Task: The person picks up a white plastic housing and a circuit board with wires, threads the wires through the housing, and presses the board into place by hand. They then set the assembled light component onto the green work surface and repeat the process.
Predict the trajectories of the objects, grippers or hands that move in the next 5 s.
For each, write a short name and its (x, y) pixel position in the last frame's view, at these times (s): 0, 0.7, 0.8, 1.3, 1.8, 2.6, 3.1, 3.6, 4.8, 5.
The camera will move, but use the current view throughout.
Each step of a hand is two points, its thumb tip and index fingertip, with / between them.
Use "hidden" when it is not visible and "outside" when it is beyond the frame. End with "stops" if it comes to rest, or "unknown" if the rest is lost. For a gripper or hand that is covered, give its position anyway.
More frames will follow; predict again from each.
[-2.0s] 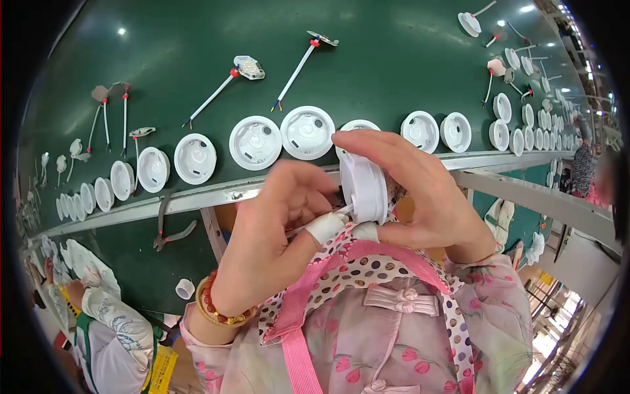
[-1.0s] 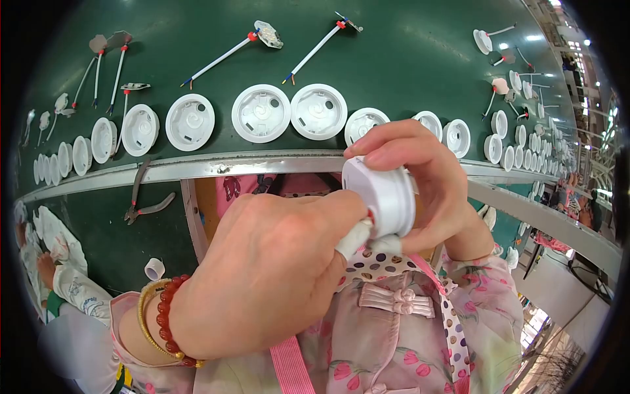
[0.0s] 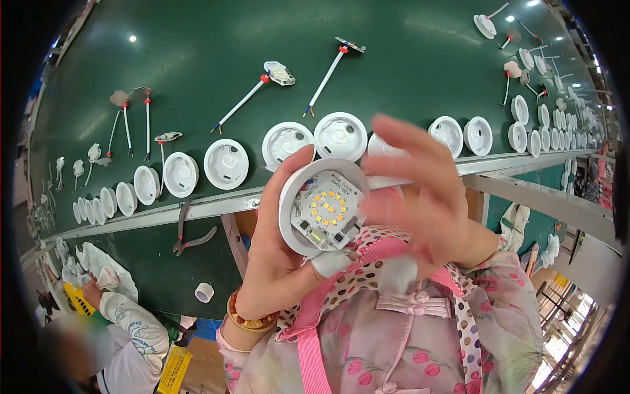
white round plastic housing: (323, 207) (323, 214) (320, 214) (303, 197) (304, 198) (291, 205) (278, 204) (254, 201) (252, 202) (249, 203)
LED circuit board with white cable: (328, 208) (319, 208) (313, 210) (299, 195) (298, 195) (284, 202) (272, 201) (247, 195) (245, 200) (243, 202)
left hand: (353, 260)/(305, 151) (314, 224)/(292, 163) (314, 226)/(288, 167) (298, 207)/(272, 156) (293, 205)/(266, 160) (279, 214)/(256, 169) (269, 209)/(243, 167) (246, 207)/(214, 164) (249, 209)/(223, 169) (246, 212)/(219, 169)
right hand: (360, 260)/(356, 201) (335, 205)/(325, 146) (318, 207)/(300, 165) (292, 188)/(276, 157) (299, 188)/(273, 168) (289, 195)/(267, 168) (280, 196)/(254, 170) (270, 196)/(237, 164) (251, 194)/(230, 171) (254, 193)/(232, 177)

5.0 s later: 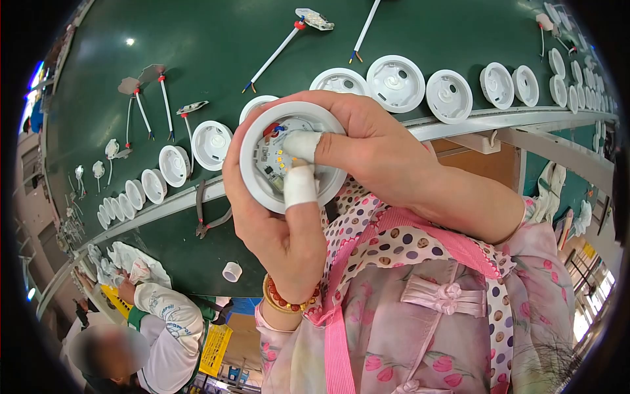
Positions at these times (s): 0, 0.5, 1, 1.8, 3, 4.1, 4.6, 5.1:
white round plastic housing: (293, 158) (278, 139) (282, 137) (287, 133) (307, 191) (271, 189) (275, 186) outside
LED circuit board with white cable: (285, 157) (273, 136) (282, 132) (285, 125) (301, 189) (263, 187) (268, 181) hidden
left hand: (290, 169)/(250, 122) (255, 151)/(223, 109) (251, 143)/(230, 98) (336, 180)/(222, 108) (361, 221)/(248, 134) (328, 236)/(234, 139) (330, 246)/(219, 123) (258, 216)/(157, 142)
right hand: (299, 143)/(268, 129) (272, 135)/(264, 116) (271, 125)/(260, 100) (277, 146)/(259, 106) (289, 199)/(267, 158) (268, 190)/(240, 151) (283, 83)/(245, 130) unknown

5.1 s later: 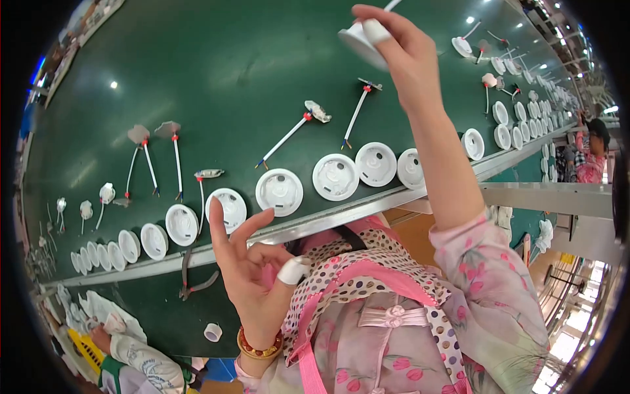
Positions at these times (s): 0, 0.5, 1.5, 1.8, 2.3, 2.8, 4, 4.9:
LED circuit board with white cable: (390, 7) (366, 22) stops
LED circuit board with white cable: (369, 86) (369, 88) (368, 208) (377, 192) (424, 154) (394, 172) (444, 246) (338, 261)
white round plastic housing: (279, 192) (279, 192) (279, 192) (279, 192) (279, 192) (279, 192) (279, 235) (279, 237)
left hand: (303, 260)/(213, 205) (272, 252)/(211, 212) (332, 265)/(346, 265) (336, 304)/(347, 283) (286, 211)/(271, 165) (307, 206)/(283, 152) (305, 261)/(259, 201) (301, 264)/(266, 218)
right hand: (377, 30)/(358, 14) (369, 72)/(357, 55) (342, 245)/(329, 242) (365, 224)/(354, 233) (391, 167)/(376, 155) (359, 180)/(350, 161) (393, 268)/(358, 263) (299, 271)/(280, 255)

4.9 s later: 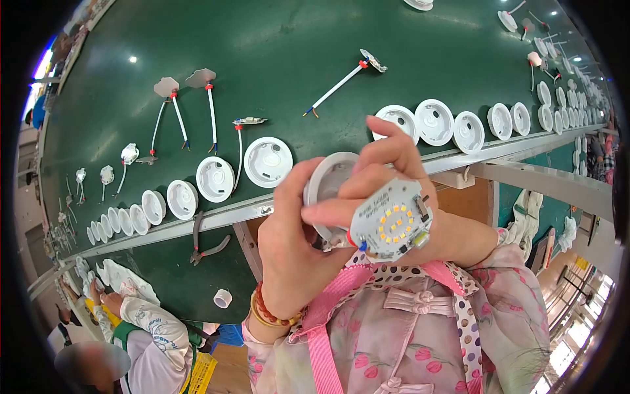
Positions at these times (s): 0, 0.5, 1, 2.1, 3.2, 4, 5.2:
LED circuit board with white cable: (391, 222) (364, 190) (322, 219) (319, 223) (308, 258) (225, 194) (240, 209)
white round plastic housing: (333, 187) (314, 197) (310, 209) (334, 208) (318, 234) (274, 205) (250, 214)
left hand: (351, 223)/(317, 165) (334, 223)/(286, 165) (338, 235)/(283, 174) (290, 244)/(305, 217) (281, 276)/(294, 260) (288, 237)/(241, 183) (237, 216)/(220, 177)
right hand: (350, 230)/(332, 209) (383, 188)/(358, 147) (341, 220)/(326, 184) (345, 256)/(309, 180) (342, 267)/(288, 223) (275, 227)/(261, 156) (244, 209)/(230, 176)

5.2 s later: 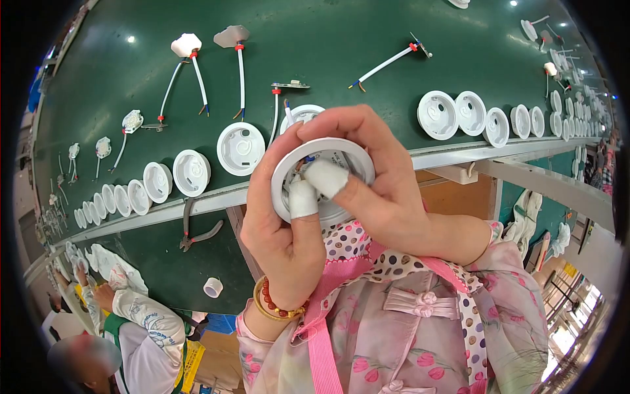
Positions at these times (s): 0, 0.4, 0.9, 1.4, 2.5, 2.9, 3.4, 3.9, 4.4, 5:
LED circuit board with white cable: (315, 175) (305, 165) (316, 168) (291, 176) (269, 184) (257, 176) (249, 192) (255, 177) (235, 176) (236, 185)
white round plastic housing: (323, 182) (309, 171) (318, 177) (293, 183) (273, 190) (255, 180) (253, 197) (259, 179) (236, 176) (235, 187)
left hand: (304, 185)/(285, 134) (293, 183)/(270, 123) (299, 195)/(289, 134) (267, 186)/(246, 139) (253, 188)/(238, 149) (240, 185)/(215, 141) (234, 193)/(208, 151) (235, 191)/(209, 142) (214, 179)/(211, 154) (209, 183)/(208, 159)
right hand: (325, 174)/(309, 131) (298, 167)/(293, 109) (310, 173)/(311, 113) (289, 177)/(285, 132) (268, 176)/(247, 147) (293, 199)/(246, 139) (254, 188)/(231, 154) (262, 159)/(227, 140) (242, 162)/(219, 143) (238, 173)/(236, 155)

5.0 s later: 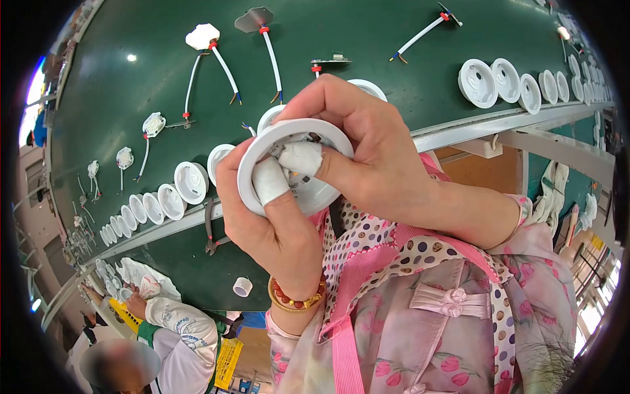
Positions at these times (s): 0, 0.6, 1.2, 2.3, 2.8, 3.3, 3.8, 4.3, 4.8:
LED circuit board with white cable: (295, 165) (307, 185) (299, 193) (286, 215) (284, 213) (264, 216) (261, 217) (281, 211) (293, 148)
white round plastic housing: (295, 168) (310, 188) (304, 198) (292, 219) (290, 216) (267, 220) (265, 219) (278, 218) (277, 152)
left hand: (262, 167)/(257, 141) (358, 206)/(261, 140) (342, 213)/(259, 158) (321, 243)/(255, 165) (325, 225)/(264, 171) (324, 237)/(237, 169) (320, 235)/(237, 170) (253, 191)/(247, 167) (226, 171)/(219, 139)
right hand: (298, 150)/(294, 130) (295, 193)/(286, 176) (293, 199)/(281, 184) (317, 215)/(285, 179) (291, 221)/(285, 189) (284, 187)/(273, 182) (284, 181)/(272, 183) (265, 225)/(257, 185) (287, 155)/(254, 112)

